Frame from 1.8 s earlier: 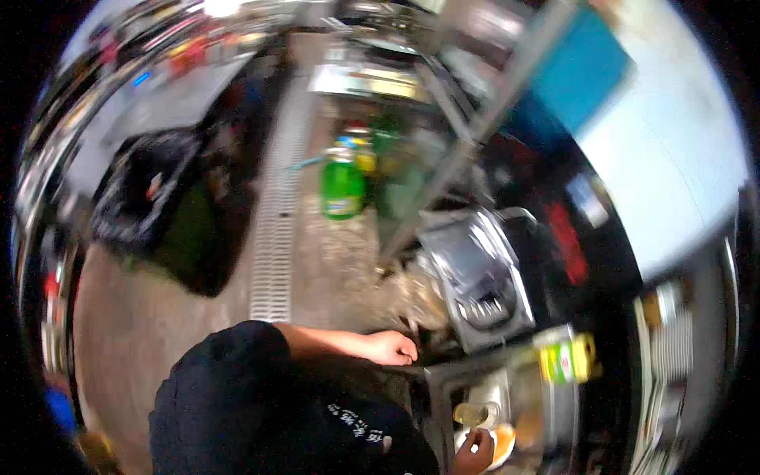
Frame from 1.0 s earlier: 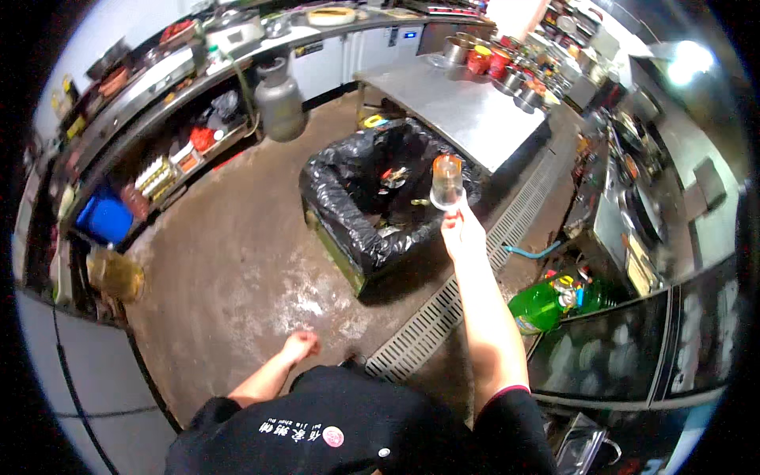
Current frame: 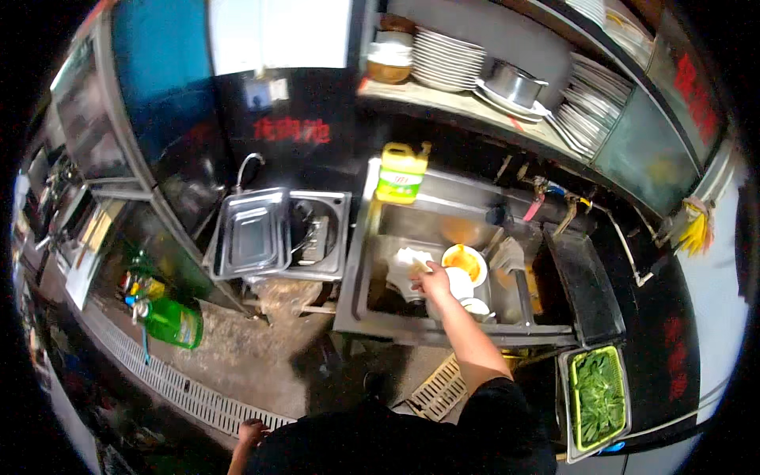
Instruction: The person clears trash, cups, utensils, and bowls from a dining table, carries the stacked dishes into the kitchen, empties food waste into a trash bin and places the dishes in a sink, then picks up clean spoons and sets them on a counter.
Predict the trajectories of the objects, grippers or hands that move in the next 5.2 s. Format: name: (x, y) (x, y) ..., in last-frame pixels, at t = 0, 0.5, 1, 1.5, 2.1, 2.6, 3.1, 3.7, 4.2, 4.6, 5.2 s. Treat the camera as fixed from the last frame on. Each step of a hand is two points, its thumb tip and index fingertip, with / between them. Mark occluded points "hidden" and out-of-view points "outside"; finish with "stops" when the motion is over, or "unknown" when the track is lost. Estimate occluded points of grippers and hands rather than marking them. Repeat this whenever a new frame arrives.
bunch of white spoons: hidden (535, 75) hidden hidden (434, 74) (295, 297) (167, 423) hidden hidden hidden hidden
left hand: (268, 427)/(269, 424) (292, 381)/(294, 379) (294, 396)/(295, 396) (305, 383)/(309, 385) (300, 400)/(296, 400) (293, 439)/(285, 425) outside outside outside unknown
right hand: (418, 268)/(424, 259) (530, 110)/(528, 107) (520, 90)/(520, 86) (524, 81)/(525, 75) (433, 83)/(429, 88) (301, 308)/(303, 302) (175, 435)/(173, 433) unknown

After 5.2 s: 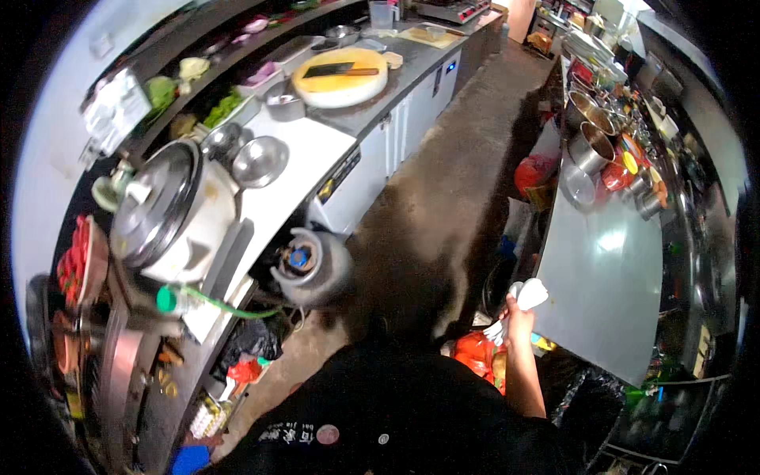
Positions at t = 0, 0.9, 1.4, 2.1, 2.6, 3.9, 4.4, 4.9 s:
bunch of white spoons: (520, 304) (537, 134) (543, 110) (547, 91) hidden hidden (542, 24) (533, 14)
left hand: (309, 385)/(308, 386) (392, 155)/(392, 158) (432, 101)/(431, 105) (472, 69)/(470, 71) (491, 50)/(490, 52) (521, 25)/(520, 27) (525, 19)/(525, 20) (509, 7)/(509, 8)
right hand: (509, 296)/(508, 300) (527, 134)/(530, 136) (517, 173)/(518, 181) (542, 89)/(545, 92) (543, 94)/(545, 98) (547, 60)/(549, 63) (539, 24)/(540, 25) (533, 13)/(532, 12)

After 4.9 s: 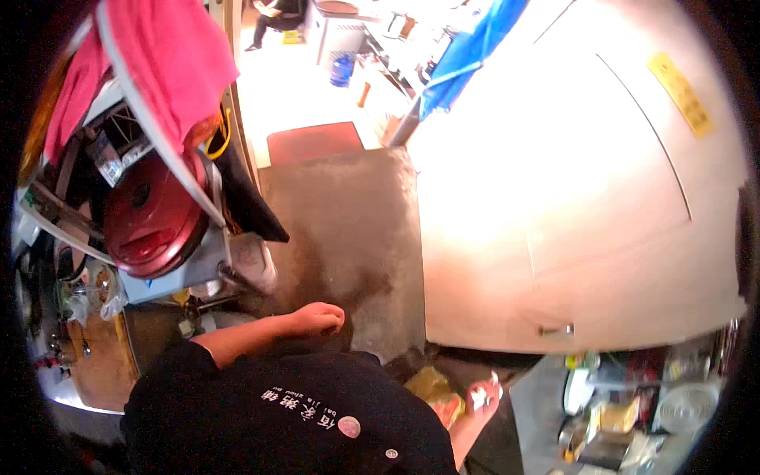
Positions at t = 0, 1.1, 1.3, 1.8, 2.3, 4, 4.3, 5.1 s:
bunch of white spoons: (484, 393) (417, 87) (394, 67) (348, 21) (315, 18) outside outside (392, 6)
left hand: (338, 329)/(334, 335) (340, 113)/(348, 113) (362, 73)/(365, 74) (357, 12)/(358, 15) (318, 9)/(319, 12) outside outside outside
right hand: (496, 384)/(493, 382) (407, 85)/(409, 87) (389, 63)/(391, 63) (357, 23)/(357, 15) (328, 18)/(327, 18) outside outside (393, 5)/(395, 6)

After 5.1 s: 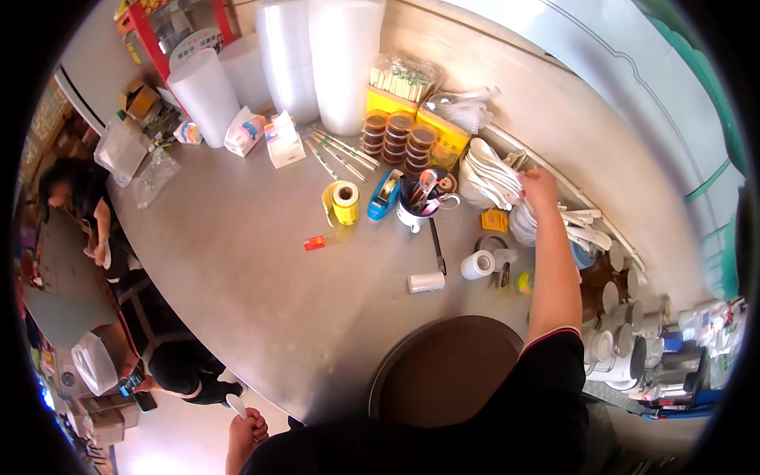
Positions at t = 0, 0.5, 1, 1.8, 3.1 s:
small white spoon: (237, 406) (287, 364) hidden hidden hidden
left hand: (257, 424)/(255, 416) (293, 361)/(313, 351) (297, 410)/(302, 410) (305, 416)/(313, 418) outside
right hand: (518, 179)/(521, 180) (320, 380)/(317, 368) (536, 241)/(534, 236) (453, 275)/(455, 262) outside

